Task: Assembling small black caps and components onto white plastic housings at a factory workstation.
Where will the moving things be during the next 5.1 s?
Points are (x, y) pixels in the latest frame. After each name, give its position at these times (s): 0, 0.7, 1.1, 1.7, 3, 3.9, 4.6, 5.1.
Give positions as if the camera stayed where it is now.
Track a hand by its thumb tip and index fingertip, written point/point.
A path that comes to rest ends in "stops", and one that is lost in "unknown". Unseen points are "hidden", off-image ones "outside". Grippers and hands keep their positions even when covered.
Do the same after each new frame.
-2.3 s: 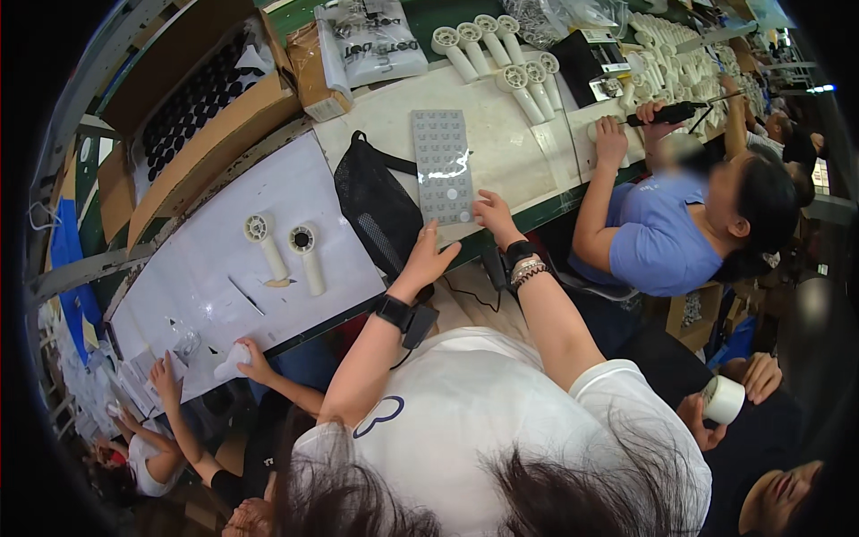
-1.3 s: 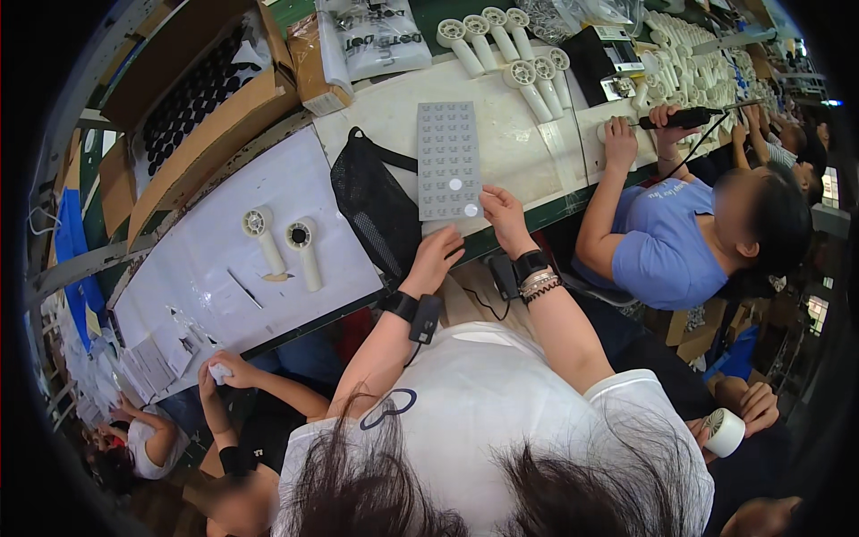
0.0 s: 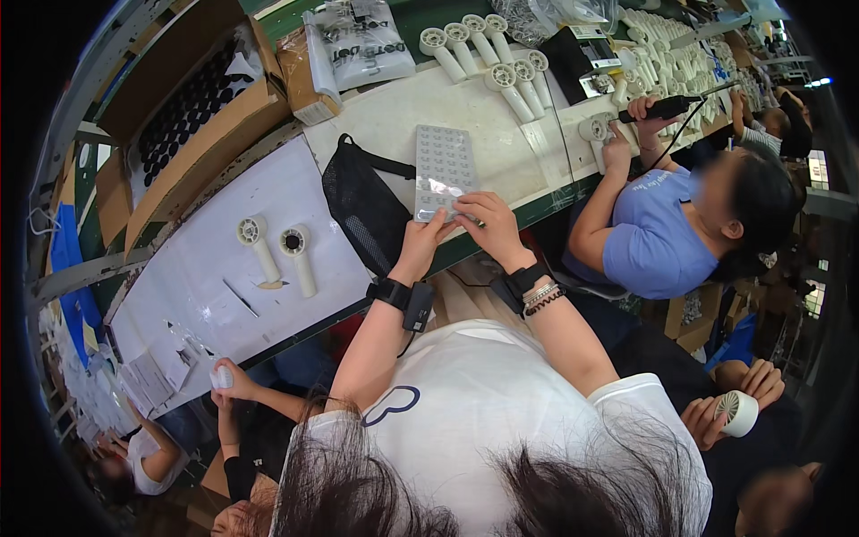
sheet of round grey stickers: (444, 175) (437, 173) (420, 161) stops
white handheld fan housing: (509, 93) (509, 93) (509, 93) (506, 107) (344, 304) (340, 311) (343, 304) (347, 304)
round grey label sticker: hidden hidden hidden (548, 103) (358, 317) (342, 321) (344, 314) (348, 314)
left hand: (442, 210)/(451, 205) (433, 215)/(443, 214) (442, 254)/(450, 256) (445, 231)/(440, 218) (384, 341)/(375, 279) (384, 349)/(366, 284) (386, 344)/(368, 279) (390, 342)/(372, 278)
right hand: (462, 218)/(460, 207) (462, 228)/(462, 222) (516, 137)/(534, 104) (517, 126)/(545, 98) (367, 308)/(373, 290) (353, 314)/(357, 301) (351, 302)/(356, 289) (356, 304)/(360, 290)

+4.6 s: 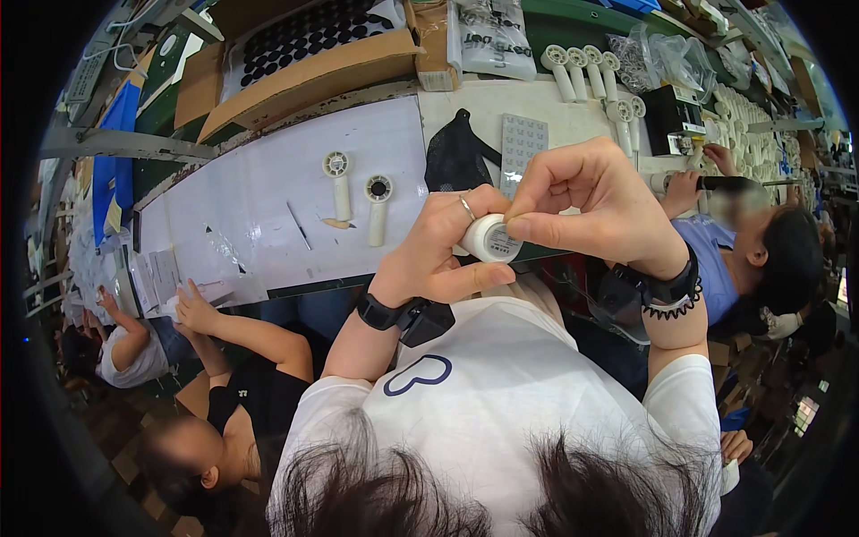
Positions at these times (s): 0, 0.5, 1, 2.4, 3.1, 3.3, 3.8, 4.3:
white handheld fan housing: (489, 238) (491, 239) hidden (486, 249) (488, 255) (487, 257) (486, 266) (485, 267)
round grey label sticker: (502, 242) (506, 243) (505, 246) (500, 254) (500, 260) (497, 261) (491, 270) (488, 272)
right hand: (517, 232)/(521, 224) (521, 235)/(524, 226) (523, 240)/(524, 232) (523, 244)/(521, 240) (526, 259)/(519, 247) (526, 262)/(514, 246) (565, 260)/(545, 211) (535, 294)/(529, 238)

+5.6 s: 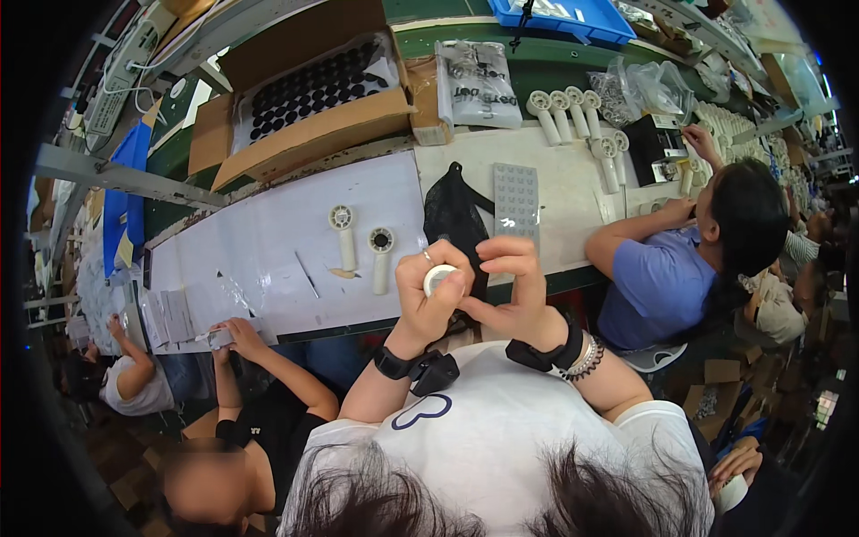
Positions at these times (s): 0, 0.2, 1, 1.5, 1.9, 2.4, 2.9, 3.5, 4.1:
white handheld fan housing: (442, 281) (424, 278) (462, 293) (377, 259) (363, 253) (357, 261) (359, 253) (364, 258) (364, 258)
left hand: (454, 270)/(462, 282) (440, 265)/(454, 280) (469, 309)/(472, 292) (387, 275)/(384, 277) (374, 263)/(372, 263) (367, 269)/(361, 266) (370, 273)/(354, 259) (476, 282)/(477, 271) (508, 258)/(511, 255)
right hand: (459, 306)/(480, 255) (456, 311)/(467, 255) (484, 265)/(465, 241) (481, 304)/(444, 253) (635, 396)/(638, 372) (377, 479)/(342, 471) (532, 259)/(542, 244) (526, 251)/(534, 248) (549, 241)/(561, 224)

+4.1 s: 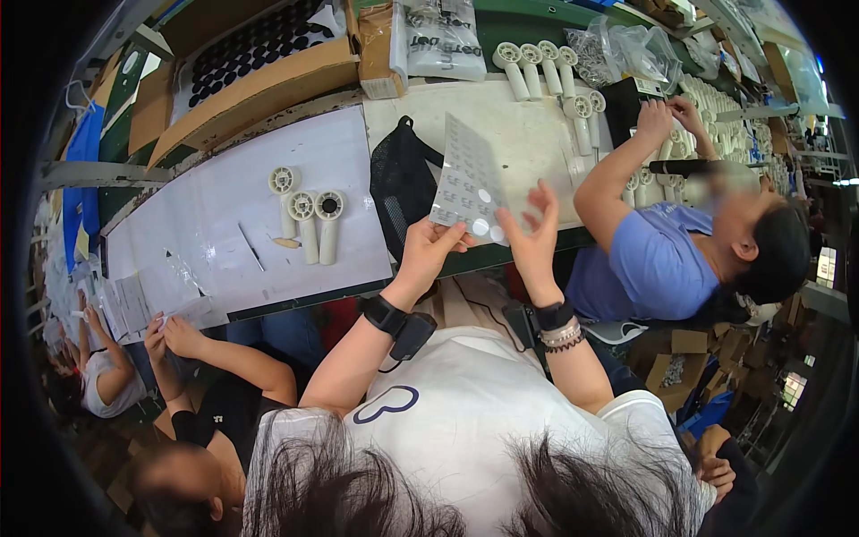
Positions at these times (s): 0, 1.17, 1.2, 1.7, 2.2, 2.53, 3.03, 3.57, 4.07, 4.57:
sheet of round grey stickers: (468, 185) (489, 171) (486, 167) (468, 166) stops
white handheld fan housing: (513, 70) (513, 70) (513, 70) (509, 65) (520, 104) (492, 182) (415, 255) (394, 295) stops
round grey label sticker: hidden (551, 139) (554, 125) hidden hidden hidden (469, 261) (413, 295) (407, 295) (406, 297)
left hand: (460, 224)/(465, 220) (460, 212)/(472, 208) (459, 215)/(470, 211) (456, 268)/(455, 267) (476, 195)/(465, 157) (495, 204)/(500, 150) (451, 294)/(445, 215) (440, 326)/(430, 255) (435, 327)/(425, 256) (434, 330)/(424, 261)
right hand: (509, 206)/(523, 187) (540, 173)/(555, 149) (536, 161)/(552, 135) (510, 96)/(521, 63) (530, 120)/(571, 79) (502, 196)/(548, 129) (495, 255)/(495, 235) (432, 291)/(436, 275) (426, 291)/(429, 279) (425, 293)/(428, 281)

